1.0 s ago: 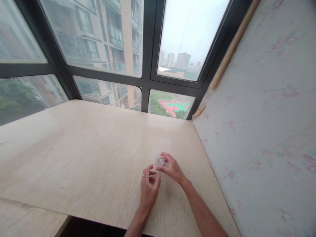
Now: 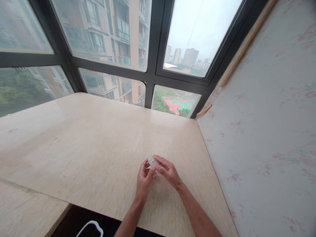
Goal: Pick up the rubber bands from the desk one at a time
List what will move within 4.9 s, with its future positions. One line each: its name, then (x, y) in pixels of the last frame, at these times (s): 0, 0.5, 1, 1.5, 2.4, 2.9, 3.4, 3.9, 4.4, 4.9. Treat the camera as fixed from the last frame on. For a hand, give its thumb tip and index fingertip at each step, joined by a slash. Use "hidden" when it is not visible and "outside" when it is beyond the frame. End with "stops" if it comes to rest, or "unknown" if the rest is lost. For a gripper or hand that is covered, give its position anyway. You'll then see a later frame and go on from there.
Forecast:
clear plastic box base: (153, 164) (154, 165) (153, 169) (153, 165) (154, 165) (154, 165) (155, 167) (159, 172) (159, 174) (151, 170)
clear plastic box lid: (154, 162) (155, 163) (154, 168) (153, 163) (155, 163) (155, 163) (156, 166) (160, 171) (160, 174) (152, 168)
left hand: (153, 166)/(150, 159) (156, 167)/(150, 159) (151, 166)/(153, 162) (154, 166)/(152, 160) (155, 168)/(154, 160) (156, 169)/(154, 160) (156, 170)/(159, 161) (157, 171)/(162, 165) (157, 170)/(164, 166) (146, 162)/(156, 162)
right hand: (157, 168)/(154, 158) (158, 172)/(155, 157) (160, 167)/(156, 160) (156, 172)/(154, 158) (158, 172)/(156, 160) (156, 174)/(156, 158) (156, 176)/(156, 160) (157, 179)/(155, 165) (158, 179)/(156, 167) (160, 178)/(160, 153)

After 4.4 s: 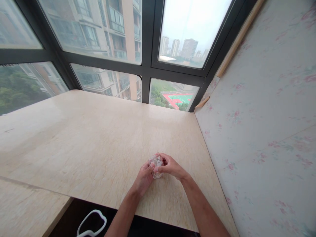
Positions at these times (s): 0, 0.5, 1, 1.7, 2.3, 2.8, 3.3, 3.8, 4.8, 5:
clear plastic box base: (157, 167) (148, 163) (151, 169) (153, 159) (153, 162) (152, 162) (148, 161) (102, 148) (82, 140) (89, 144)
clear plastic box lid: (157, 166) (149, 161) (151, 167) (155, 157) (157, 159) (161, 149) (163, 151) (162, 152) stops
bunch of colored rubber bands: (157, 168) hidden hidden hidden (154, 162) (152, 163) (147, 160) (103, 149) (97, 146) (97, 146)
left hand: (154, 163)/(161, 159) (143, 155)/(154, 155) (144, 156)/(161, 160) (156, 163)/(153, 154) (151, 160)/(154, 156) (145, 159)/(150, 150) (139, 156)/(148, 151) (98, 141)/(103, 142) (74, 132)/(86, 134) (79, 138)/(93, 136)
right hand: (155, 171)/(153, 160) (157, 170)/(158, 146) (156, 182)/(151, 156) (157, 162)/(156, 151) (161, 159)/(157, 156) (168, 151)/(161, 149) (168, 147)/(163, 149) (167, 148)/(164, 149) (166, 151)/(163, 151) (166, 151)/(163, 151)

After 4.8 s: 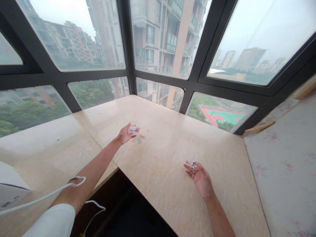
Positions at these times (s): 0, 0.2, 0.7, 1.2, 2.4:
clear plastic box base: (133, 130) (137, 134) (175, 165) (206, 190) (218, 204)
clear plastic box lid: (192, 165) (192, 164) (221, 176) (254, 215) (264, 216)
left hand: (131, 123)/(137, 126) (133, 128)/(141, 129) (175, 156)/(177, 160) (209, 188)/(200, 181) (220, 203)/(210, 187)
right hand: (197, 164)/(193, 164) (197, 164)/(193, 164) (227, 179)/(221, 173) (249, 220)/(252, 213) outside/(241, 224)

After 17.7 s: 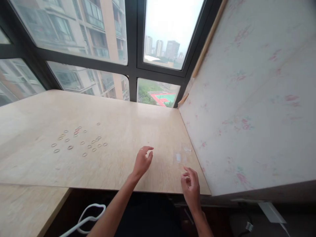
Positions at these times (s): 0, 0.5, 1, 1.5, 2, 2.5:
left hand: (151, 152)/(154, 149) (152, 163)/(155, 161) (151, 166)/(155, 165) (148, 169)/(152, 168) (142, 165)/(145, 163) (142, 163)/(145, 164)
right hand: (184, 176)/(184, 168) (182, 167)/(181, 158) (176, 168)/(174, 161) (155, 169)/(151, 169) (151, 173)/(149, 175) (156, 174)/(156, 177)

